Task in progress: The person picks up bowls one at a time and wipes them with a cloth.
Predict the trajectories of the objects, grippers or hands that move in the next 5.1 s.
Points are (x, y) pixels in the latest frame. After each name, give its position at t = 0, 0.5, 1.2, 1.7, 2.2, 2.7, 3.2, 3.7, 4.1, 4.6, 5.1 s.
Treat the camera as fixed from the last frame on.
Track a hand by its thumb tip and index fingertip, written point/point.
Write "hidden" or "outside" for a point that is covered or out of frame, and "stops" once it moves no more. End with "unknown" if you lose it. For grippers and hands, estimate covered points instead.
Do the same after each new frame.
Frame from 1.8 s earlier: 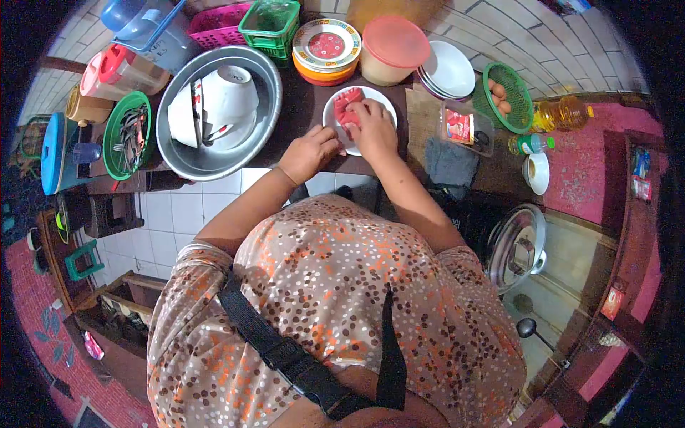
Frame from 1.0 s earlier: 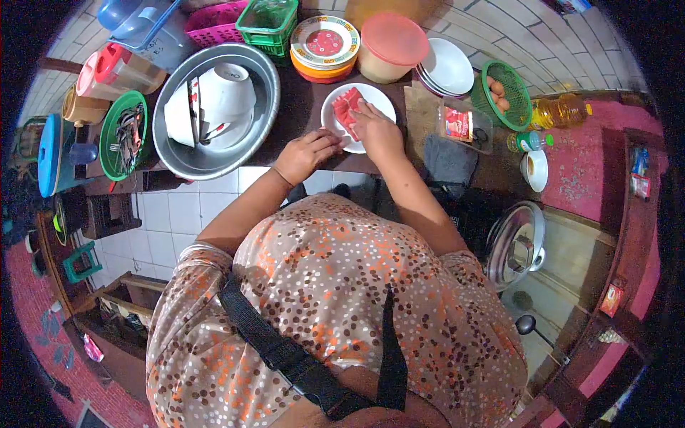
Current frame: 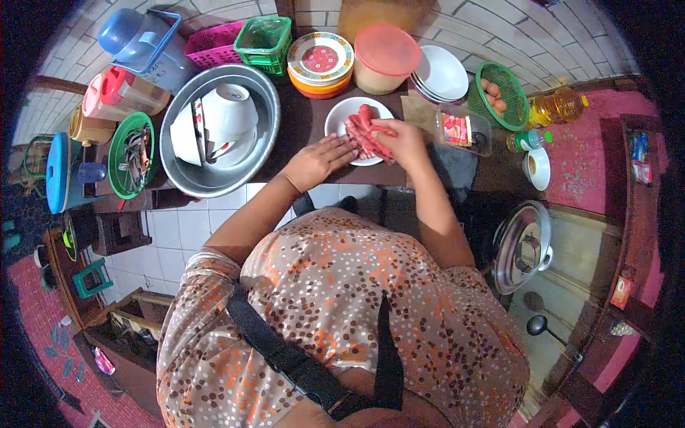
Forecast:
red checked cloth: (366, 134) (400, 135) (376, 97) (404, 119) (409, 114) (366, 90) (399, 99) (420, 102) (412, 130) (412, 114) (415, 116)
white ceramic bowl: (360, 131) (356, 124) (360, 99) (360, 114) (363, 115) (352, 110) (357, 112) (367, 119) (366, 133) (372, 142) (380, 151)
left hand: (337, 164)/(356, 151) (344, 148)/(355, 133) (354, 109)/(363, 105) (363, 163)/(382, 139) (373, 163)/(387, 140) (346, 109)/(357, 104) (314, 101)/(330, 99) (360, 155)/(373, 138) (352, 185)/(376, 168) (341, 133)/(359, 97) (338, 141)/(372, 107)
right hand: (371, 135)/(370, 124) (407, 138)/(409, 120) (366, 127)/(379, 96) (413, 112)/(405, 92) (419, 116)/(413, 91) (358, 119)/(365, 88) (399, 128)/(410, 98) (420, 111)/(428, 84) (394, 139)/(396, 115) (399, 138)/(409, 101) (401, 140)/(420, 105)

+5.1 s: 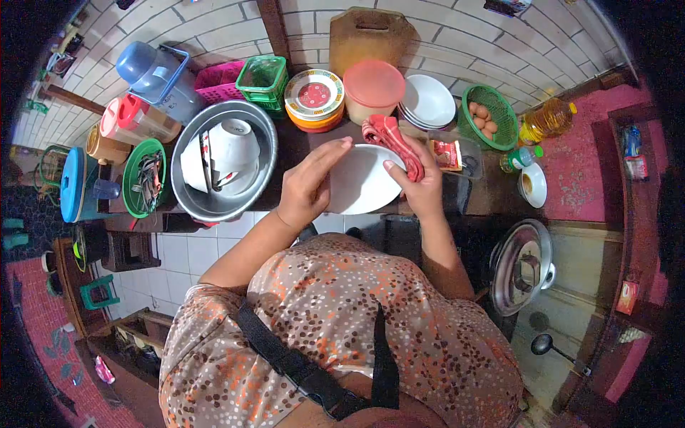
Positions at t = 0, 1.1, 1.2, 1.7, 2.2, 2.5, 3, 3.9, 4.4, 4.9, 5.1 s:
red checked cloth: (394, 144) (385, 155) (388, 154) (366, 155) (360, 149) (363, 144) (344, 144) (364, 122) (365, 132) (356, 173) (356, 174)
white ceramic bowl: (361, 179) (345, 182) (345, 182) (346, 179) (345, 187) (343, 182) (343, 182) (352, 167) (351, 174) (344, 210) (344, 209)
left hand: (323, 171)/(348, 140) (315, 170)/(344, 141) (313, 171)/(341, 141) (314, 177)/(346, 144) (312, 169)/(336, 137) (311, 163)/(331, 131) (315, 164)/(327, 120) (310, 159)/(334, 136) (315, 164)/(339, 136) (308, 200)/(333, 171) (312, 198)/(334, 175)
right hand: (382, 168)/(399, 134) (388, 159)/(388, 127) (403, 152)/(395, 126) (381, 165)/(369, 131) (361, 175)/(350, 142) (363, 159)/(358, 133) (360, 165)/(334, 151) (377, 138)/(359, 111) (378, 150)/(362, 121) (362, 188)/(352, 164) (363, 187)/(351, 164)

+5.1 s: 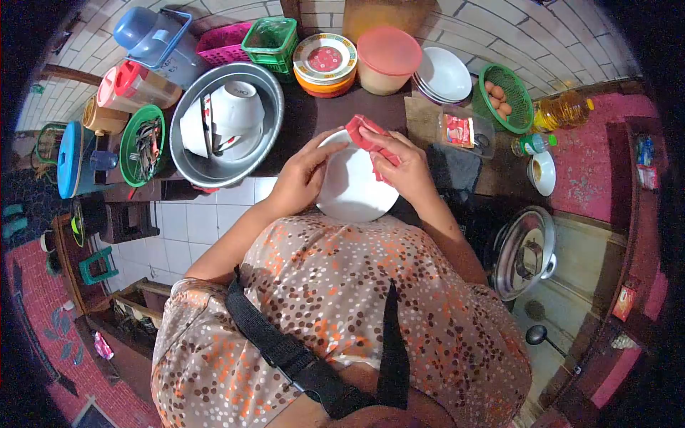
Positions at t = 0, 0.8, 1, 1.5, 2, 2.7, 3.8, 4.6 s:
red checked cloth: (369, 141) (379, 96) (394, 94) (388, 52) (419, 51) (475, 93) (478, 78) (476, 67)
white ceramic bowl: (354, 178) (360, 135) (360, 105) (365, 99) (392, 101) (442, 91) (452, 76) (447, 73)
left hand: (320, 164)/(345, 141) (313, 117)/(348, 87) (307, 99)/(333, 66) (319, 75)/(349, 50) (360, 72)/(387, 47) (414, 97)/(426, 74) (441, 107)/(453, 97) (442, 100)/(447, 91)
right hand: (375, 155)/(365, 130) (383, 116)/(372, 83) (389, 103)/(396, 68) (400, 79)/(388, 44) (432, 83)/(431, 45) (469, 100)/(484, 73) (473, 84)/(483, 66) (479, 76)/(482, 57)

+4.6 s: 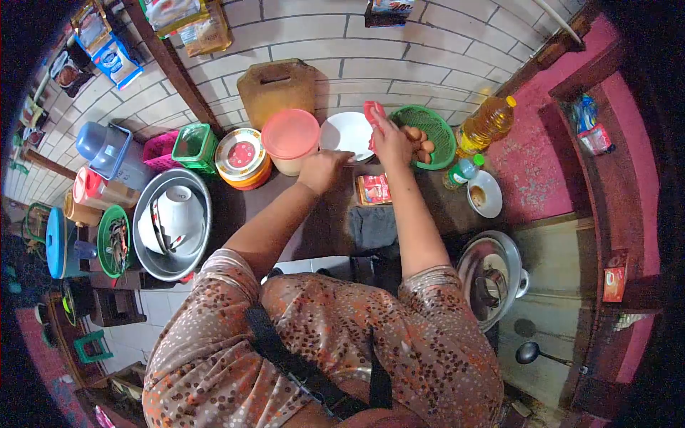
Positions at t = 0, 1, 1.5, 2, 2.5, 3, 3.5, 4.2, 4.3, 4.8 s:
red checked cloth: (372, 121) (364, 129) (368, 141) (279, 188) (153, 228) (145, 223) (146, 220) (147, 218) (148, 217) (119, 207)
white ceramic bowl: (149, 228) (149, 228) (149, 228) (149, 228) (148, 230) (155, 221) (155, 222) (152, 222) (151, 220) (124, 210)
left hand: (345, 165)/(349, 155) (344, 164)/(347, 155) (333, 180)/(336, 169) (209, 224)/(205, 207) (150, 239)/(141, 225) (154, 237)/(141, 216) (158, 234)/(143, 214) (154, 232)/(142, 216) (151, 233)/(140, 215) (122, 231)/(104, 213)
right hand: (376, 128)/(375, 109) (369, 145)/(360, 126) (368, 142)/(370, 124) (282, 182)/(281, 160) (150, 225)/(147, 209) (143, 219)/(143, 203) (143, 217)/(143, 201) (145, 216)/(145, 200) (146, 216)/(145, 201) (121, 212)/(119, 186)

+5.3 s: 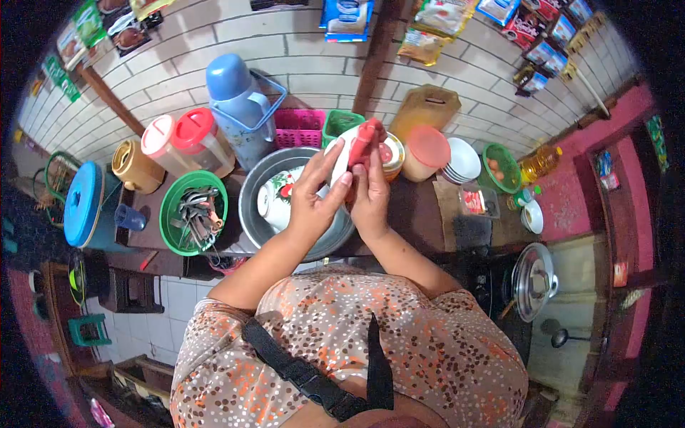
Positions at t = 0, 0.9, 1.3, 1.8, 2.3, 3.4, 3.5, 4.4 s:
red checked cloth: (363, 144) (410, 165) (471, 166) (480, 167) (470, 161) (420, 198) (418, 197) (419, 203)
white ceramic bowl: (345, 153) (404, 157) (465, 163) (465, 173) (459, 170) (414, 207) stops
left hand: (348, 179)/(340, 144) (406, 180)/(404, 147) (477, 187)/(478, 156) (453, 160)/(449, 145) (440, 147)/(447, 141) (405, 208)/(402, 195) (405, 221)/(409, 205) (406, 228)/(410, 218)
right hand: (353, 166)/(368, 136) (399, 179)/(403, 158) (454, 189)/(460, 170) (470, 188)/(471, 167) (463, 184)/(460, 161) (414, 212)/(404, 200) (413, 213)/(404, 200) (422, 217)/(412, 209)

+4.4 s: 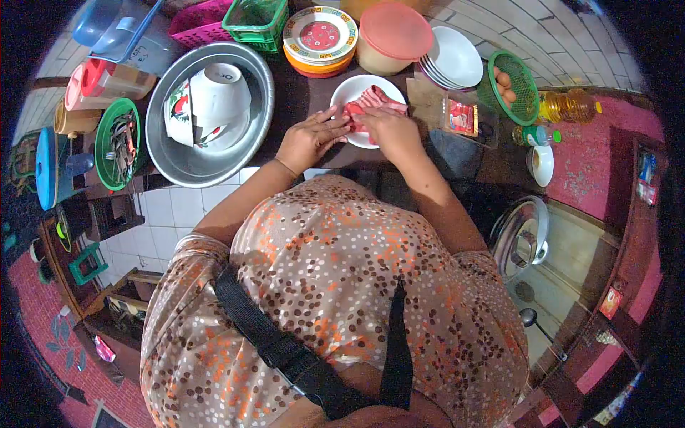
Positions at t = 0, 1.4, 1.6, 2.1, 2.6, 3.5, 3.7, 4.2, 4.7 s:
red checked cloth: (370, 107) (354, 107) (356, 109) (358, 97) (353, 106) (362, 102) (355, 111) (364, 98) (374, 96)
right hand: (372, 127)/(359, 115) (352, 116)/(349, 104) (360, 124)/(354, 114) (361, 103)/(357, 95) (355, 116)/(351, 96) (358, 116)/(347, 93) (357, 126)/(345, 104) (362, 112)/(352, 88) (371, 110)/(361, 88)

